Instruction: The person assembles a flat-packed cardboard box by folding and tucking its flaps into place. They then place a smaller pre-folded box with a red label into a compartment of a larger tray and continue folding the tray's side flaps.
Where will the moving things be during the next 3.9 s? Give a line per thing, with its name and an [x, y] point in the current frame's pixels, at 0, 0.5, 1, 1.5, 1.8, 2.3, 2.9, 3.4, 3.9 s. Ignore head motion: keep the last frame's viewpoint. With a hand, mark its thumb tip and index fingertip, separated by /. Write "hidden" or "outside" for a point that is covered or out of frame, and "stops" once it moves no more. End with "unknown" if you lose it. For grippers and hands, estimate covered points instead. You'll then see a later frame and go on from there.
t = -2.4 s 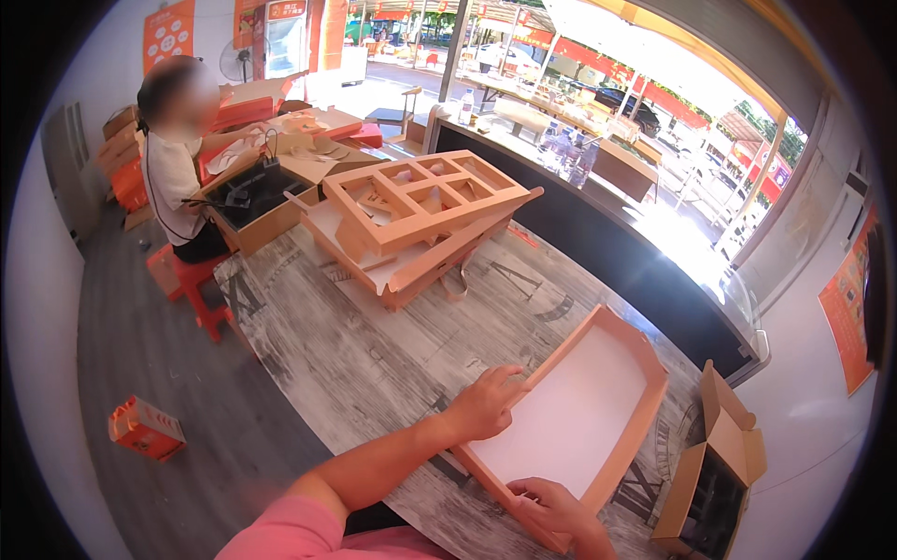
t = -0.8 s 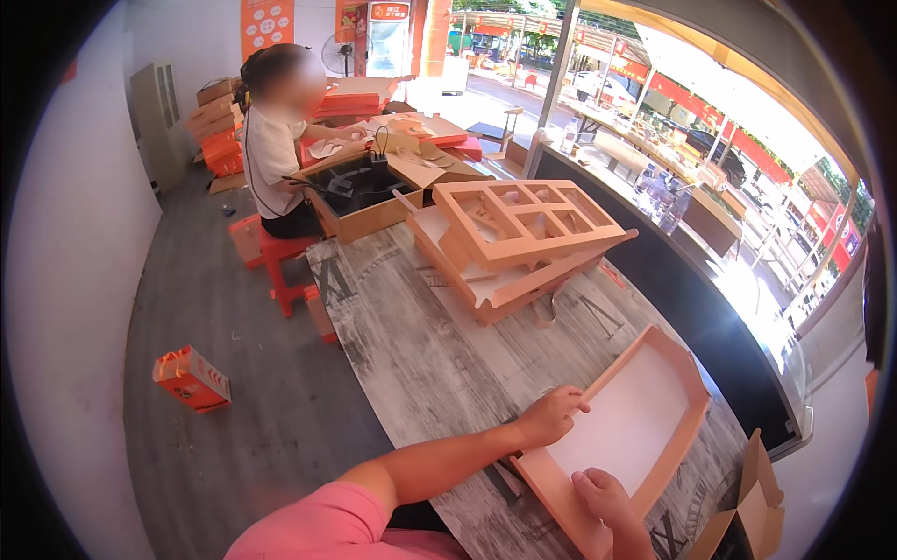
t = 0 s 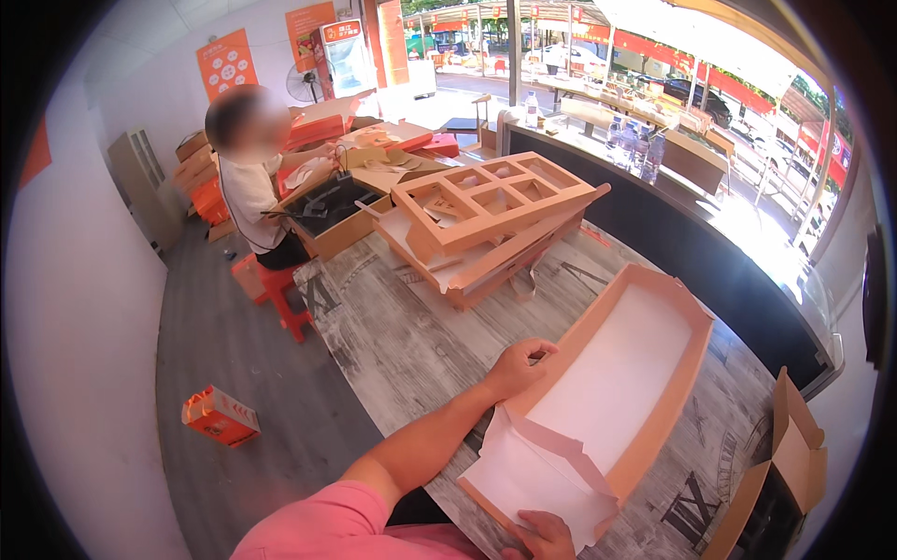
tan cardboard box tray with white interior: [600, 399] [603, 396] [609, 385] [614, 380] [607, 378] [600, 394] [594, 403] [606, 403] [611, 413]
left hand: [541, 366]/[553, 351] [536, 368]/[541, 349] [532, 364]/[535, 340] [535, 367]/[539, 340] [533, 369]/[539, 340] [527, 380]/[539, 350] [527, 388]/[544, 359] [534, 380]/[546, 355] [536, 381]/[553, 361]
right hand: [507, 549]/[512, 521] [548, 523]/[564, 496] [563, 513]/[581, 485] [637, 446]/[668, 417] [625, 447]/[658, 413] [686, 343]/[701, 330] [714, 315]/[711, 314] [711, 347]/[743, 326] [681, 438]/[696, 413]

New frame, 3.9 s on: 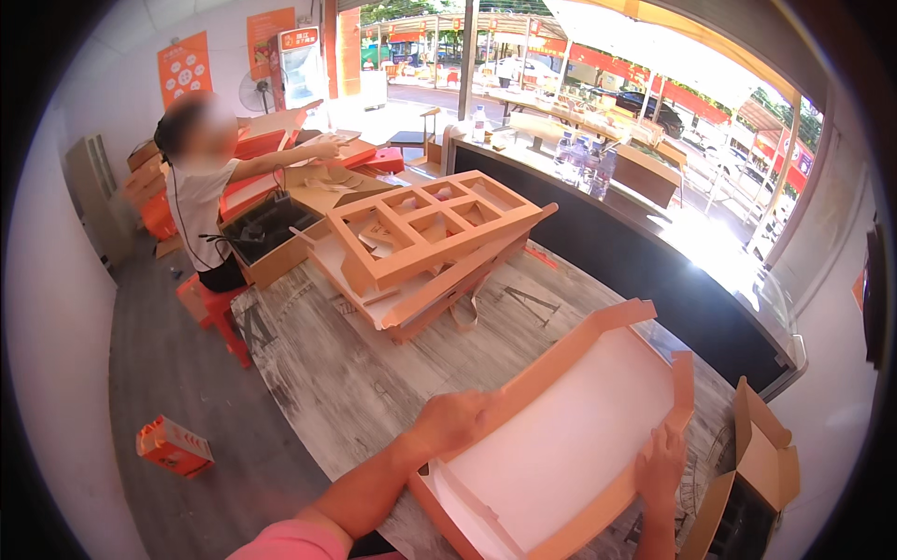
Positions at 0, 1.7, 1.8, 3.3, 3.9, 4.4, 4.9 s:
tan cardboard box tray with white interior: [563, 441] [567, 416] [563, 417] [574, 420] [587, 420] [581, 422] [577, 420]
left hand: [483, 414]/[500, 393] [499, 452]/[494, 448] [494, 444]/[490, 442] [471, 452]/[487, 424] [462, 464]/[481, 442] [451, 428]/[460, 406] [418, 398]/[437, 386]
right hand: [639, 459]/[653, 434] [549, 497]/[547, 482] [543, 497]/[541, 482] [590, 511]/[613, 486] [604, 511]/[627, 485] [607, 529]/[637, 490] [627, 542]/[651, 503]

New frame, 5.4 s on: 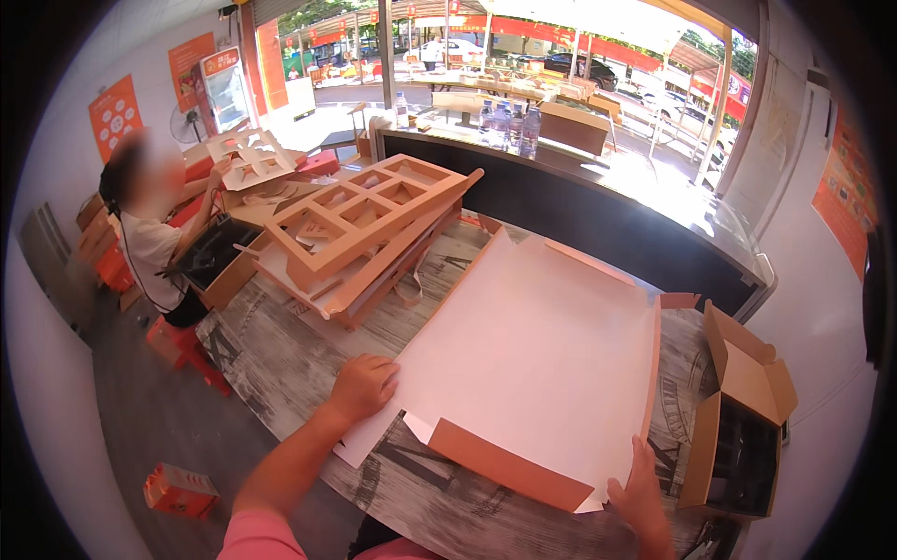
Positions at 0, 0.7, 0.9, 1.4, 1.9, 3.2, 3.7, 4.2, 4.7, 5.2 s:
left hand: [394, 384]/[395, 370] [392, 381]/[388, 356] [391, 383]/[387, 357] [396, 384]/[410, 375] [392, 383]/[404, 365] [435, 320]/[422, 304] [415, 369]/[408, 367] [357, 373]/[355, 366] [398, 406]/[394, 397] [417, 425]/[406, 403]
right hand: [623, 480]/[637, 438] [640, 471]/[658, 429] [630, 478]/[647, 441] [623, 470]/[628, 447] [616, 459]/[636, 434] [610, 456]/[628, 434] [616, 461]/[632, 434] [640, 470]/[639, 467] [618, 465]/[619, 459] [620, 466]/[620, 462]

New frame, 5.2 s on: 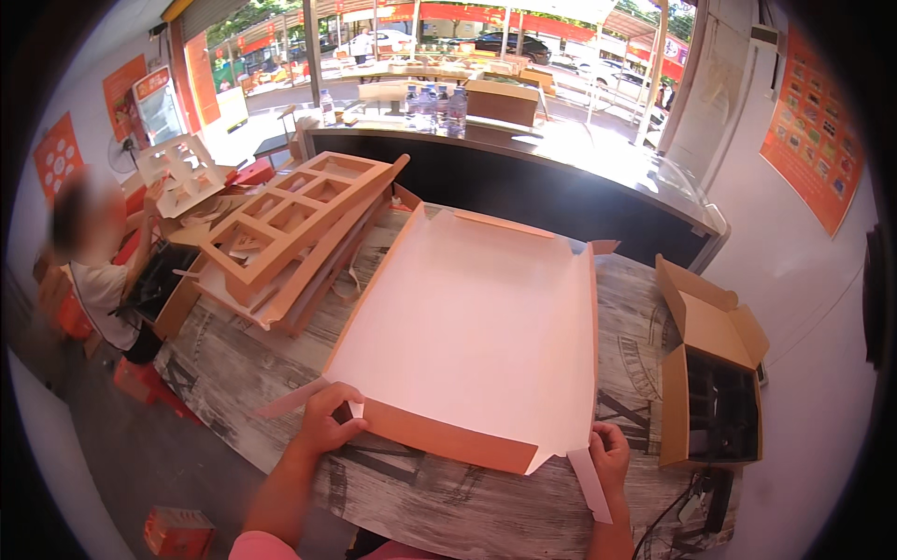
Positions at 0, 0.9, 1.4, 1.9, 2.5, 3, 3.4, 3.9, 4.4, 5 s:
left hand: [372, 423]/[357, 403] [377, 438]/[364, 409] [378, 437]/[364, 406] [352, 406]/[344, 406] [313, 401]/[307, 403] [308, 383]/[315, 343] [348, 398]/[357, 368] [377, 402]/[375, 359] [396, 367]/[379, 347] [396, 384]/[390, 359]
right hand: [590, 431]/[590, 427] [592, 429]/[591, 426] [593, 428]/[591, 425] [592, 429]/[591, 424] [592, 431]/[592, 425] [582, 440]/[590, 414] [585, 453]/[585, 413] [582, 459]/[583, 407] [569, 406]/[577, 371] [557, 415]/[563, 375]

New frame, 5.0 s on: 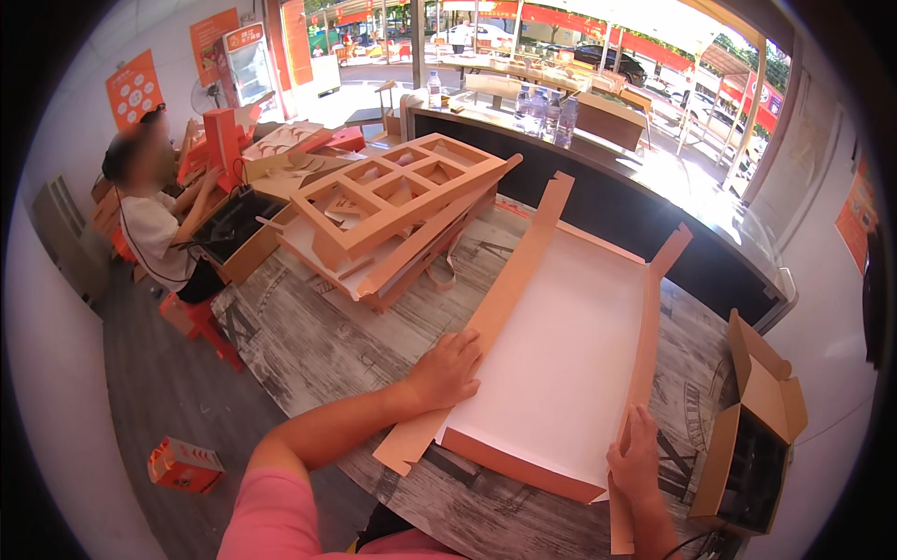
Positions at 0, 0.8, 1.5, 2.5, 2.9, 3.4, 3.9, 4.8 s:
left hand: [475, 382]/[476, 355] [453, 387]/[457, 378] [437, 394]/[447, 394] [478, 398]/[478, 390] [485, 407]/[481, 402] [509, 411]/[498, 407] [500, 413]/[481, 407] [503, 416]/[512, 412]
right hand: [616, 447]/[633, 409] [618, 469]/[621, 461] [623, 483]/[618, 471] [606, 448]/[611, 436] [582, 442]/[587, 438] [570, 439]/[575, 440] [571, 441]/[572, 438] [574, 446]/[555, 425]

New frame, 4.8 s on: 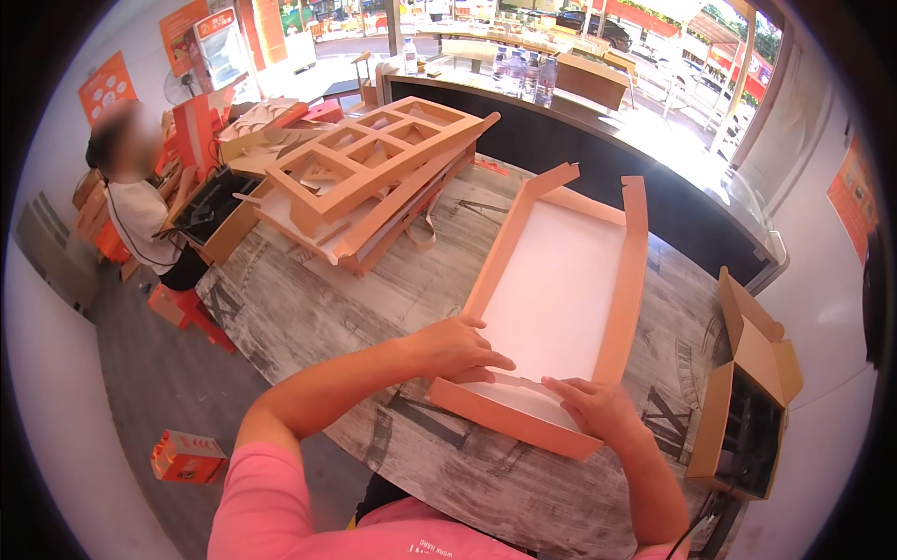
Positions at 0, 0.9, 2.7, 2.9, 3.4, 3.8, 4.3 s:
tan cardboard box tray with white interior: [552, 308] [551, 304] [553, 297] [555, 296] [554, 296] [550, 289] [552, 296]
left hand: [491, 374]/[500, 370] [475, 380]/[482, 377] [460, 372]/[440, 368] [463, 371]/[441, 366] [461, 368]/[461, 351] [467, 378]/[466, 352] [467, 384]/[468, 355]
right hand: [565, 404]/[544, 382] [571, 415]/[578, 407] [588, 433]/[601, 408] [589, 432]/[596, 413] [588, 431]/[590, 416] [585, 432]/[589, 417] [580, 432]/[587, 415]

